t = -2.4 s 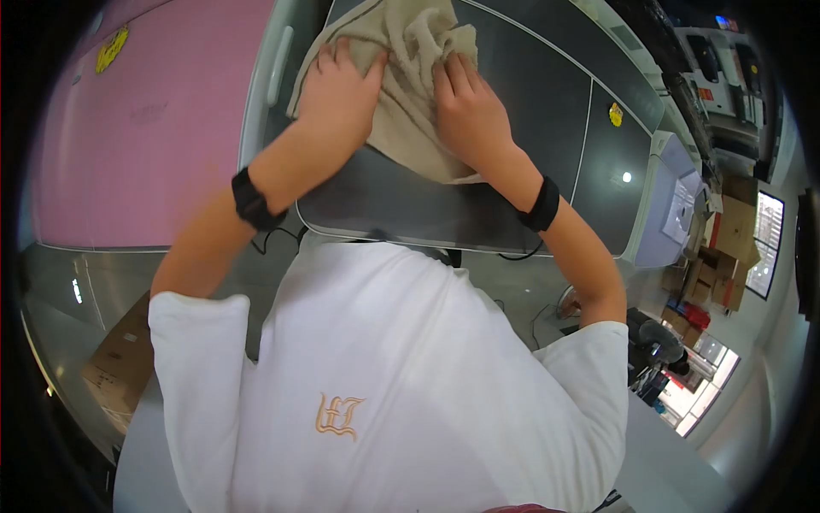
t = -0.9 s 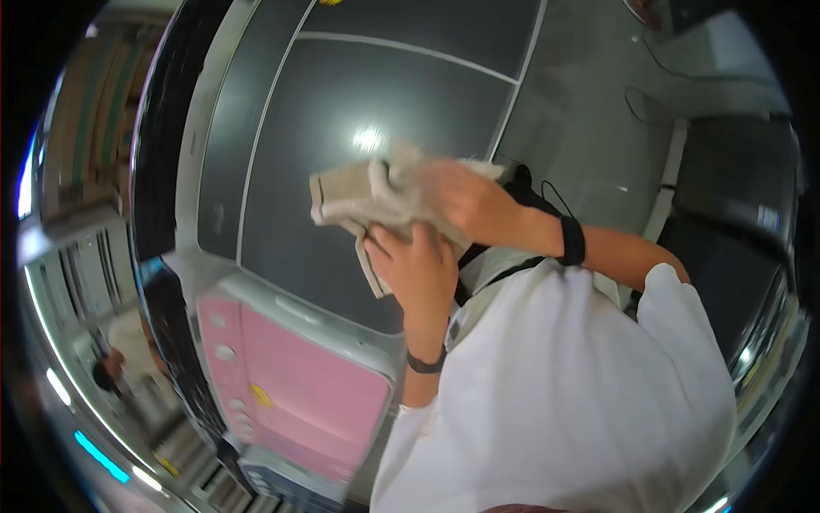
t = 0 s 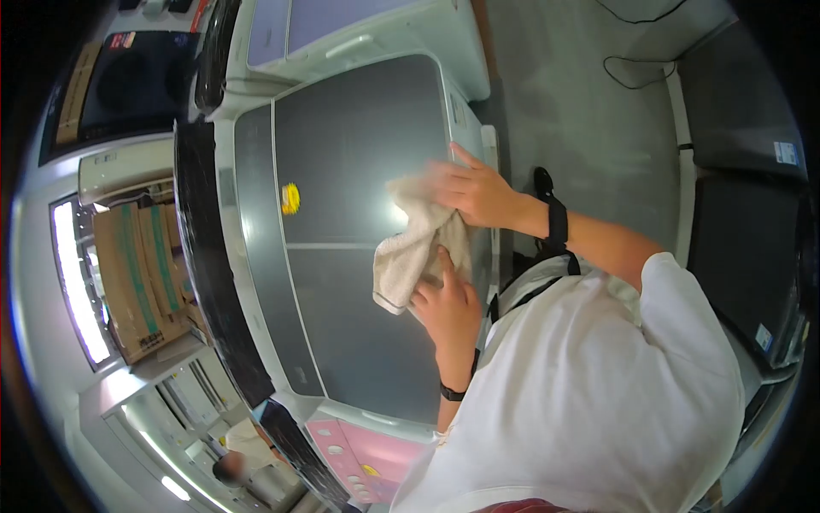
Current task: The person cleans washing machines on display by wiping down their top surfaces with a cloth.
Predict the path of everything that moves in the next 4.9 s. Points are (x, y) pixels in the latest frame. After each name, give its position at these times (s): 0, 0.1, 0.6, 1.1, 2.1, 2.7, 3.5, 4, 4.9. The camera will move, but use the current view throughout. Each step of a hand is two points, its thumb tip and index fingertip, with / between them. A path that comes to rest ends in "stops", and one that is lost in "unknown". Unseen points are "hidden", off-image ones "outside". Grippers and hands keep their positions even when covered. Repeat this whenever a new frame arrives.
beige cloth: (415, 244) (415, 197) (409, 89) outside outside outside outside outside outside
left hand: (460, 282)/(440, 249) (462, 239)/(443, 202) (466, 108)/(432, 85) (458, 9)/outside outside outside outside outside outside
right hand: (450, 200)/(437, 197) (449, 158)/(437, 154) (438, 57)/(415, 47) outside outside outside outside outside/(343, 3) outside

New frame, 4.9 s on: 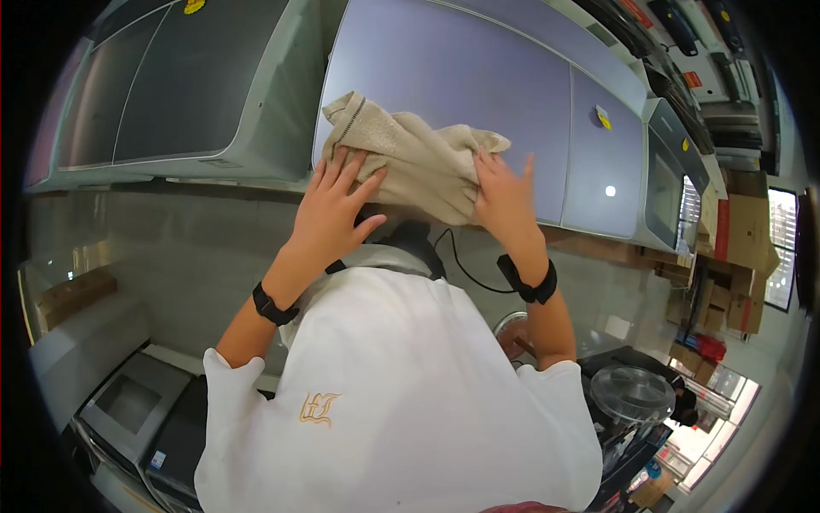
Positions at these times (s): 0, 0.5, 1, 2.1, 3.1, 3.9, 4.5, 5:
beige cloth: (413, 156) (396, 158) (404, 137) (450, 153) (546, 173) (587, 191) (598, 187) (608, 178)
left hand: (380, 217)/(386, 171) (369, 214)/(374, 174) (387, 176)/(390, 135) (440, 188)/(451, 152) (548, 196)/(543, 148) (583, 220)/(587, 184) (591, 213)/(600, 184) (606, 202)/(613, 172)
right hand: (485, 187)/(478, 155) (431, 199)/(424, 171) (421, 175)/(421, 140) (484, 177)/(493, 157) (577, 177)/(580, 156) (598, 195)/(597, 183) (604, 200)/(605, 186) (618, 187)/(617, 172)

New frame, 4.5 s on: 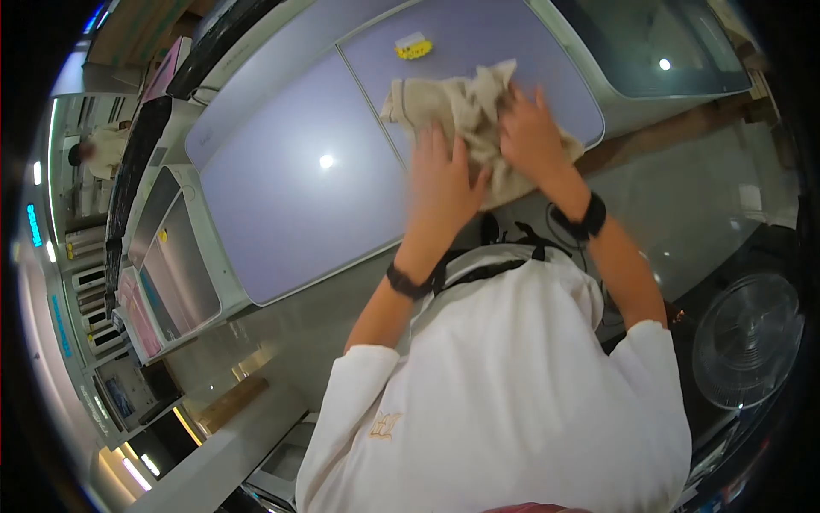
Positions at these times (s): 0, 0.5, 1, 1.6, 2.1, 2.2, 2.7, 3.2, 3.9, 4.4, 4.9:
beige cloth: (474, 126) (489, 98) (501, 83) (507, 85) (511, 110) (510, 95) (507, 114) (485, 136) (328, 198) (254, 244) (264, 292)
left hand: (482, 170)/(459, 127) (501, 134)/(475, 91) (490, 113)/(469, 74) (489, 116)/(472, 76) (490, 161)/(477, 115) (496, 133)/(480, 90) (495, 160)/(481, 116) (487, 198)/(472, 157) (325, 235)/(305, 214) (242, 267)/(232, 259) (259, 296)/(254, 287)
right hand: (509, 128)/(498, 110) (525, 89)/(510, 71) (534, 60)/(523, 48) (545, 65)/(529, 50) (567, 97)/(552, 78) (552, 77)/(539, 61) (566, 99)/(550, 81) (550, 130)/(534, 117) (373, 184)/(358, 170) (258, 208)/(243, 199) (262, 286)/(250, 285)

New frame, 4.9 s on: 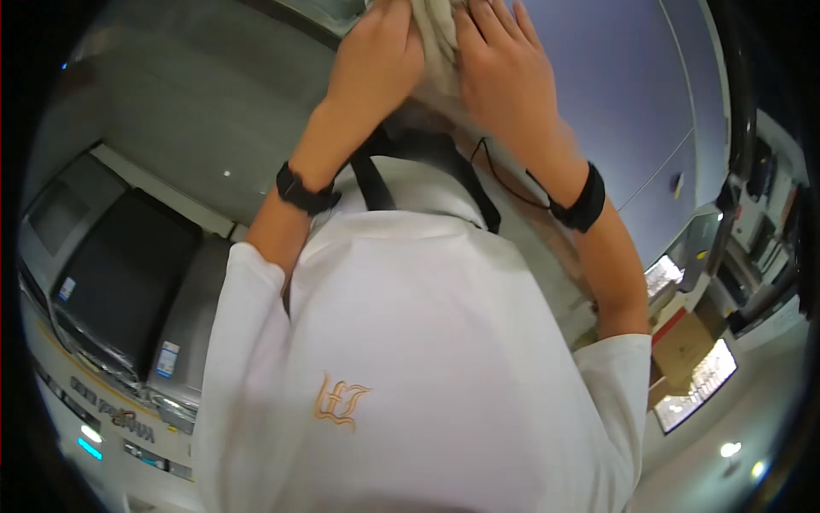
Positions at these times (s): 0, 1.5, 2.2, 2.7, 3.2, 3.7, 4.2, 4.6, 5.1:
beige cloth: (436, 38) (641, 268) (645, 294) (641, 307) (643, 307) (639, 307) (639, 306) (637, 303) (636, 298)
left hand: (405, 19)/outside (607, 274)/(632, 270) (630, 296)/(643, 293) (638, 305)/(647, 301) (640, 305)/(647, 301) (641, 308)/(650, 303) (643, 304)/(654, 298) (643, 297)/(653, 291) (644, 291)/(653, 287)
right hand: (466, 42)/(453, 9) (629, 283)/(640, 282) (638, 304)/(645, 301) (645, 310)/(650, 307) (646, 311)/(650, 307) (646, 312)/(651, 308) (647, 307)/(655, 303) (638, 304)/(651, 299) (643, 297)/(657, 292)

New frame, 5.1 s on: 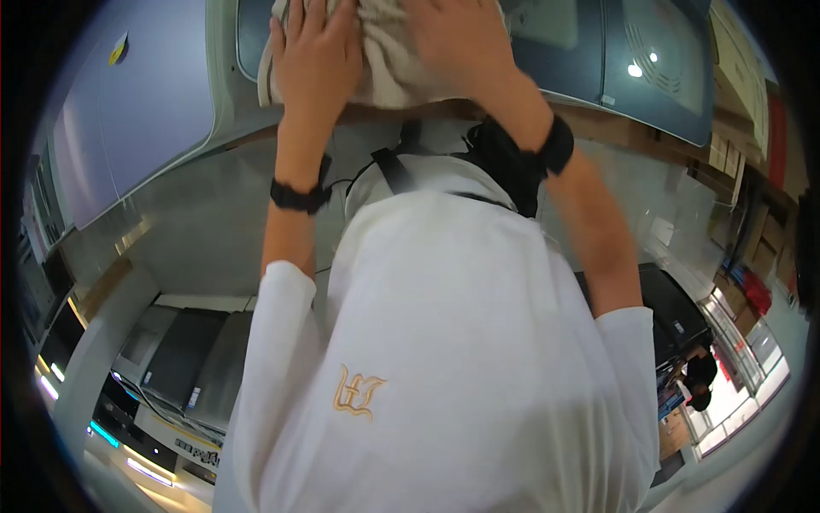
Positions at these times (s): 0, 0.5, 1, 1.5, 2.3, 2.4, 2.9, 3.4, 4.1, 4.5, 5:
beige cloth: (382, 51) (431, 44) (457, 15) (519, 13) (549, 19) (550, 17) (590, 11) (569, 32) (563, 37) (596, 54) (608, 73)
left hand: (355, 23)/outside (407, 4)/outside outside (458, 30)/outside (519, 75)/(546, 22) (525, 67)/(552, 17) (567, 61)/(593, 20) (510, 76)/(569, 28) (511, 93)/(554, 34) (564, 106)/(599, 47) (560, 84)/(594, 54)
right hand: (415, 22)/outside outside outside (559, 36)/(565, 5) (584, 57)/(607, 37) (585, 56)/(611, 38) (600, 53)/(642, 44) (547, 70)/(607, 69) (555, 87)/(593, 77) (617, 97)/(640, 91) (612, 106)/(634, 101)

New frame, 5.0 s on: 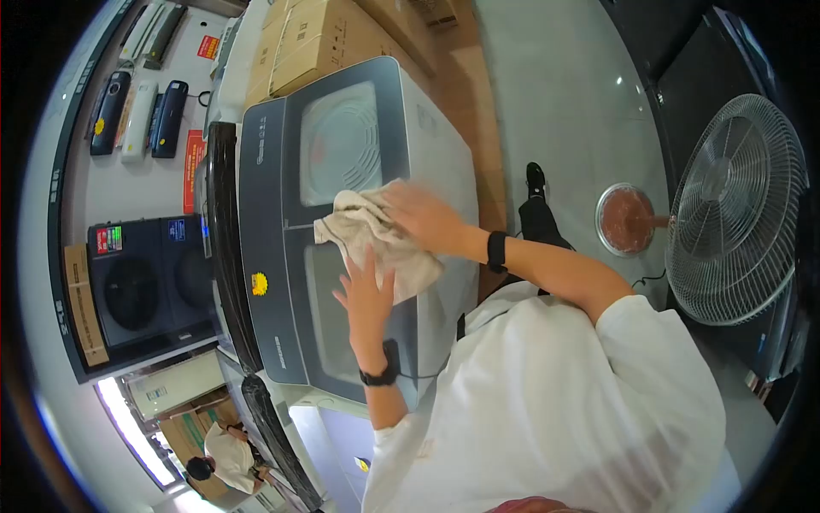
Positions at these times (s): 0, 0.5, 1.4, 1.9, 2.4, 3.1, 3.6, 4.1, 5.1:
beige cloth: (378, 237) (388, 181) outside outside hidden hidden hidden hidden hidden
left hand: (400, 270)/(372, 243) (450, 205)/(418, 184) (586, 2)/outside outside unknown
right hand: (400, 224)/(387, 208) (414, 169)/(402, 163) (631, 8)/(627, 2) (689, 6)/(692, 3) unknown

